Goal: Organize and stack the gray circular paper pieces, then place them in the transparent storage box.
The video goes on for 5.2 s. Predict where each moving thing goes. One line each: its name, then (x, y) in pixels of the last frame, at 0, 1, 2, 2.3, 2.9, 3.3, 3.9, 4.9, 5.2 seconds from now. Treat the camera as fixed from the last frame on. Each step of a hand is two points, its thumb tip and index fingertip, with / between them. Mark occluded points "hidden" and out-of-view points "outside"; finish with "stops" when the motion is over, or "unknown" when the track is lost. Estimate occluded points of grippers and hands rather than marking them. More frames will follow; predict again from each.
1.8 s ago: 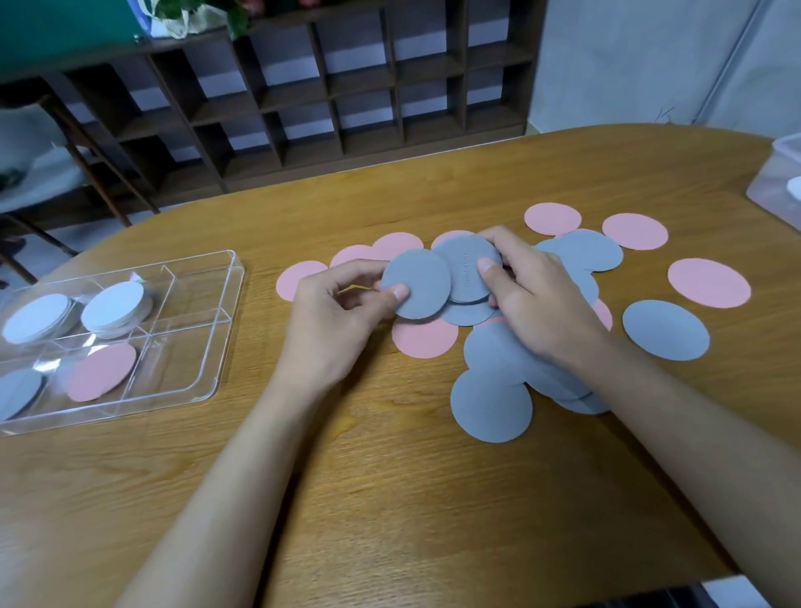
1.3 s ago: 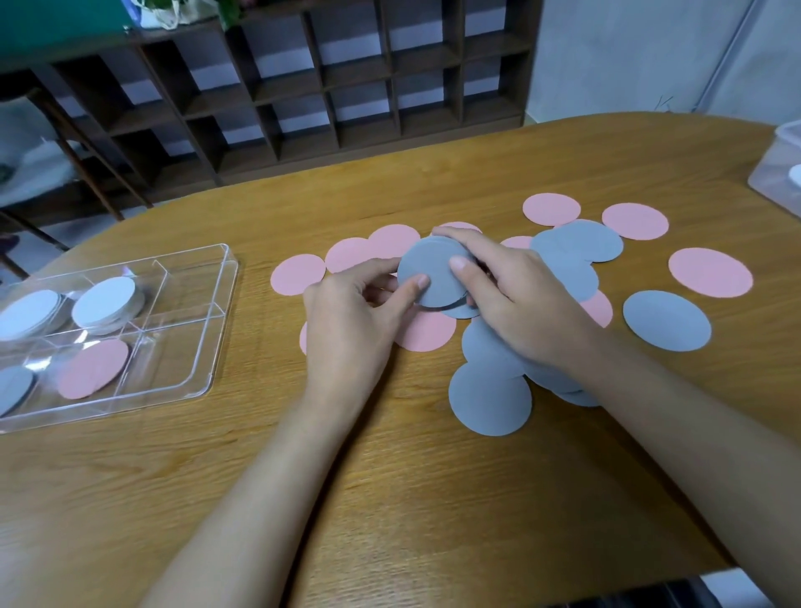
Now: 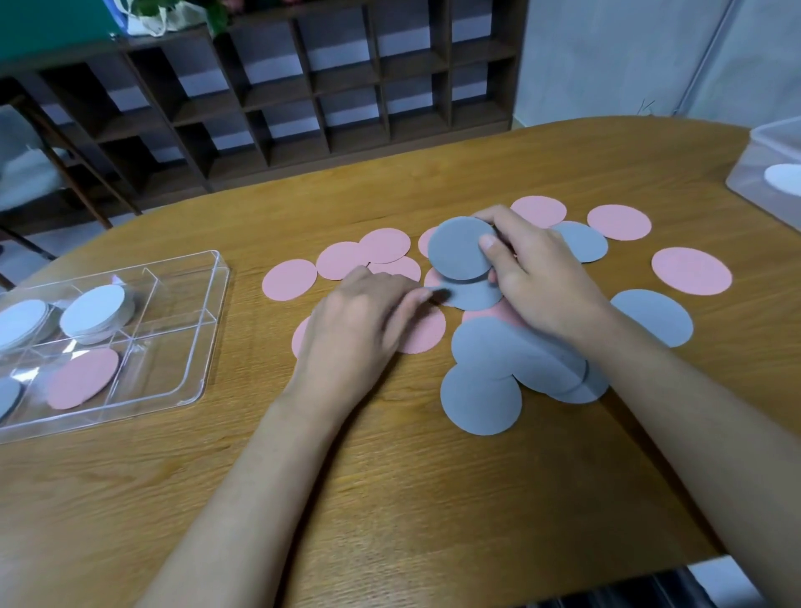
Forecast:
stack of gray paper circles: (461, 248) (427, 285) (515, 237) (502, 240) (486, 247) (478, 266) (506, 241) (498, 251) (487, 253)
gray paper circle: (468, 293) (428, 289) hidden hidden hidden hidden hidden hidden hidden
gray paper circle: hidden hidden (476, 285) (482, 274) (475, 269) (477, 272) hidden hidden hidden
gray paper circle: (484, 347) (484, 347) (484, 347) (484, 347) (484, 347) (484, 347) (484, 347) (473, 297) (479, 279)
left hand: (418, 289)/(418, 295) (404, 280)/(403, 275) (495, 308)/(471, 278) (476, 280)/(468, 290) (451, 265)/(449, 232) (459, 266)/(453, 263) (466, 282)/(462, 274) (459, 275)/(459, 270) (455, 264)/(450, 262)
right hand: (488, 236)/(469, 233) (445, 275)/(423, 253) (537, 226)/(522, 220) (524, 233)/(509, 228) (516, 238)/(484, 206) (496, 262)/(472, 234) (524, 238)/(509, 224) (517, 245)/(491, 235) (513, 243)/(479, 236)

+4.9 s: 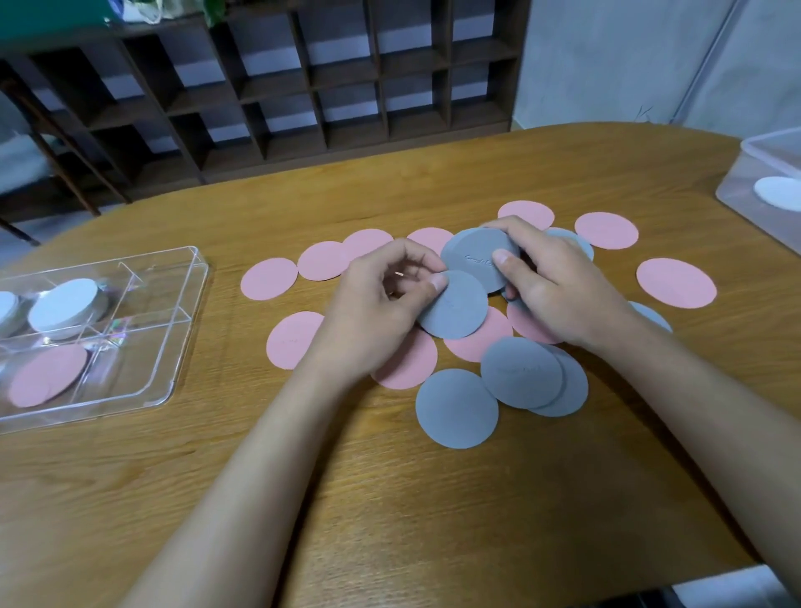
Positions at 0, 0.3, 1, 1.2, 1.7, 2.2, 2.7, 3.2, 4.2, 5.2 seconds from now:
stack of gray paper circles: (481, 257) (469, 259) (470, 273) (479, 267) (484, 263) (479, 253) (462, 274) (467, 273) (467, 274) (478, 264)
gray paper circle: (453, 303) (460, 285) (468, 283) (479, 273) hidden hidden hidden hidden hidden hidden
gray paper circle: (521, 372) (521, 372) (521, 372) (521, 372) (519, 371) (482, 309) (461, 279) hidden hidden hidden
gray paper circle: (457, 407) (457, 407) (457, 407) (457, 407) (457, 407) (457, 407) (457, 407) (457, 407) (458, 376) (460, 287)
left hand: (439, 280)/(439, 276) (435, 268)/(430, 267) (442, 272)/(440, 263) (450, 271)/(445, 264) (516, 390)/(514, 338) (461, 298)/(448, 295) (443, 276)/(439, 258) (449, 292)/(417, 312) (457, 354)/(456, 340) (430, 284)/(438, 266)
right hand: (500, 251)/(474, 240) (495, 249)/(461, 241) (477, 275)/(465, 260) (492, 265)/(485, 258) (498, 261)/(489, 253) (496, 253)/(476, 225) (492, 253)/(457, 229) (487, 265)/(473, 250) (483, 267)/(467, 250) (496, 248)/(460, 231)

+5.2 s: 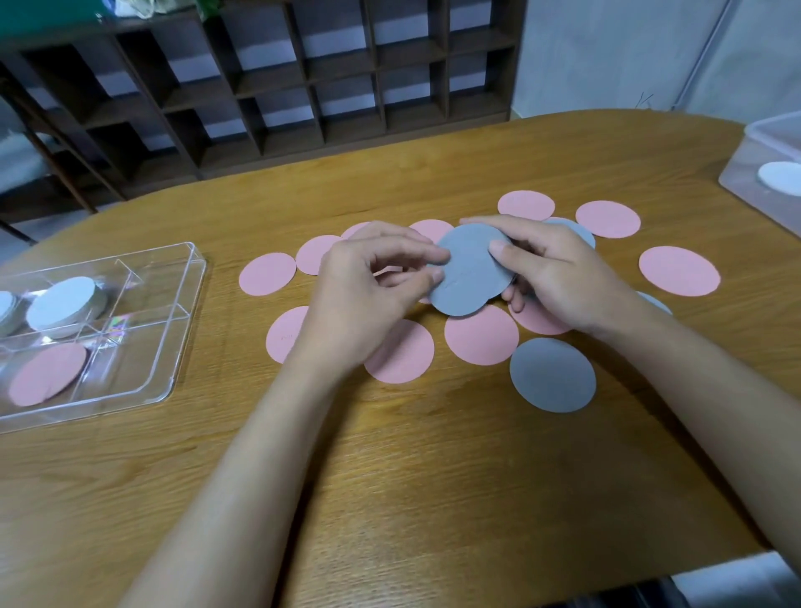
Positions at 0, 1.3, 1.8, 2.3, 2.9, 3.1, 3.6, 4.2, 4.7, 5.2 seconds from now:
stack of gray paper circles: (478, 255) (460, 255) (488, 228) (485, 231) (485, 233) (484, 230) (474, 254) (460, 262) (486, 242) (586, 218)
gray paper circle: (461, 278) (460, 260) hidden hidden hidden hidden hidden hidden hidden hidden
gray paper circle: (552, 375) (552, 375) (552, 375) (555, 372) (498, 271) (490, 263) (468, 260) (461, 267) hidden hidden
gray paper circle: hidden hidden (536, 283) (536, 283) (536, 283) (536, 283) (536, 283) (536, 283) (536, 283) (560, 275)
left hand: (430, 276)/(437, 258) (435, 251)/(440, 244) (540, 371)/(524, 328) (536, 376)/(532, 333) (453, 277)/(461, 266) (434, 256)/(452, 255) (424, 260)/(425, 239) (425, 265)/(424, 244) (435, 271)/(444, 250) (540, 301)/(524, 279)
right hand: (497, 238)/(460, 222) (486, 246)/(465, 222) (517, 221)/(496, 209) (511, 225)/(492, 216) (511, 230)/(490, 226) (510, 234)/(489, 228) (507, 238)/(472, 214) (475, 259)/(464, 210) (509, 235)/(491, 214) (609, 211)/(595, 194)

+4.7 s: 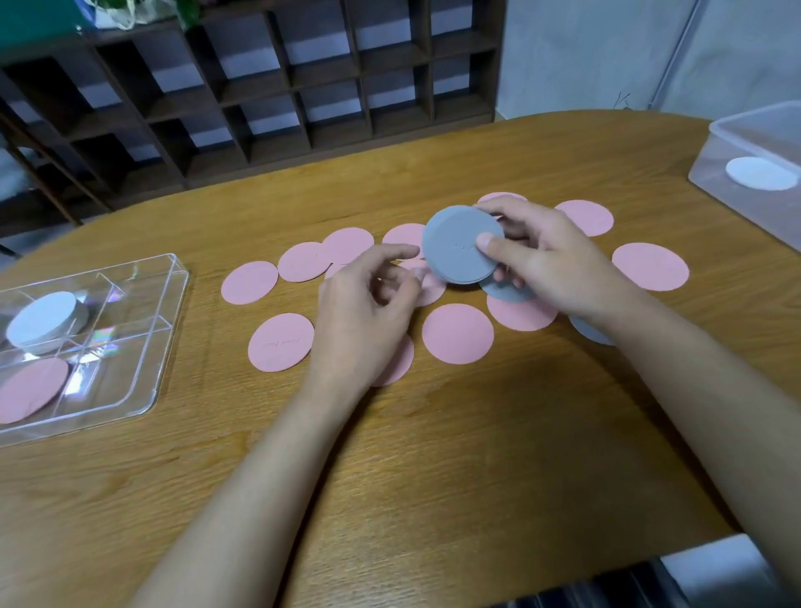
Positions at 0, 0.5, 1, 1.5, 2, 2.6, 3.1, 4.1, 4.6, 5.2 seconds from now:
stack of gray paper circles: (461, 244) (557, 218) (571, 225) (548, 237) (524, 252) (558, 228) (574, 216) (552, 232) (547, 235) (541, 240)
gray paper circle: (507, 283) (530, 275) (524, 272) (526, 257) (527, 256) hidden hidden hidden hidden hidden
gray paper circle: hidden (519, 241) (519, 241) hidden hidden (506, 249) (493, 259) (468, 249) (492, 236) (528, 244)
left hand: (411, 275)/(420, 254) (515, 301)/(500, 279) (527, 289)/(511, 233) (510, 256)/(500, 250) (514, 255)/(490, 218) (521, 268)/(504, 235) (509, 275)/(484, 260) (458, 251)/(458, 222) (473, 253)/(491, 240) (490, 270)/(520, 252)
right hand: (483, 237)/(464, 218) (578, 211)/(563, 195) (593, 219)/(580, 199) (571, 234)/(551, 192) (565, 239)/(532, 203) (581, 225)/(565, 202) (597, 214)/(582, 193) (574, 226)/(559, 201) (569, 228)/(553, 187) (572, 224)/(544, 192)

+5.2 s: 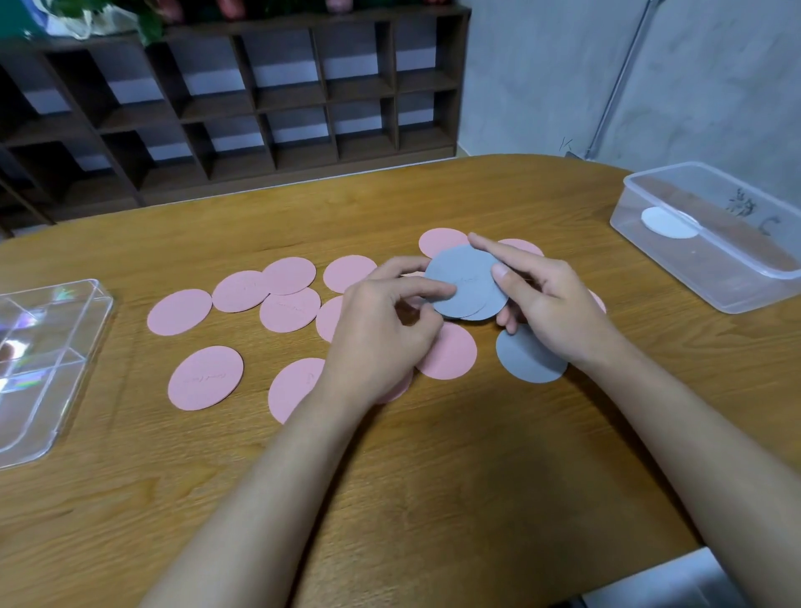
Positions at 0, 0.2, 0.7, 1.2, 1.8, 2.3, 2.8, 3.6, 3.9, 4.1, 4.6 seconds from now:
stack of gray paper circles: (473, 278) (470, 285) (449, 286) (474, 270) (487, 264) (489, 262) (477, 271) (455, 285) (471, 280) (493, 260) (492, 260)
gray paper circle: hidden hidden hidden (439, 300) (437, 304) (423, 276) (445, 287) (456, 293) hidden hidden hidden
gray paper circle: (531, 353) (531, 353) (531, 353) (531, 353) (531, 353) (531, 353) (531, 353) (531, 353) (531, 353) (531, 353) (513, 354)
left hand: (423, 306)/(450, 291) (430, 294)/(433, 282) (424, 289)/(418, 267) (447, 305)/(432, 285) (456, 308)/(422, 295) (402, 263)/(397, 280) (422, 282)/(430, 266) (434, 288)/(430, 287) (449, 294)/(434, 269) (503, 355)/(497, 332) (526, 384)/(496, 339)
right hand: (500, 264)/(475, 233) (494, 270)/(465, 235) (473, 288)/(467, 238) (494, 272)/(481, 249) (506, 263)/(496, 244) (507, 261)/(496, 241) (496, 270)/(479, 223) (474, 283)/(472, 227) (494, 276)/(474, 250) (516, 260)/(500, 235) (517, 259)/(502, 235)

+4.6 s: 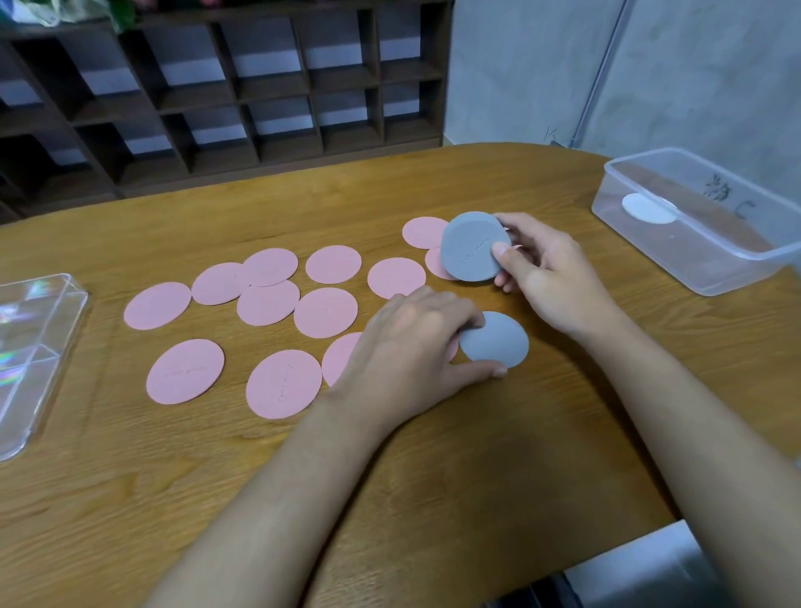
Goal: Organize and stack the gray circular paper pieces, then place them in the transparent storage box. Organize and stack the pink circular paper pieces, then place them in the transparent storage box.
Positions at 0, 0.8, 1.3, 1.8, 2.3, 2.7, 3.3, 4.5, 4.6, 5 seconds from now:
stack of gray paper circles: (474, 247) (464, 259) (442, 276) (443, 274) (449, 282) (407, 333) outside outside outside outside
gray paper circle: (494, 340) (436, 286) (441, 279) hidden hidden hidden hidden hidden hidden hidden
left hand: (508, 369)/(479, 325) (421, 287)/(418, 280) (418, 273)/(412, 250) (425, 280)/(414, 245) (424, 290)/(425, 261) (383, 338)/(375, 322) outside outside outside outside
right hand: (499, 246)/(484, 222) (488, 255)/(464, 224) (482, 264)/(449, 227) (462, 278)/(448, 243) (466, 288)/(454, 260) (425, 336)/(416, 301) outside outside outside outside

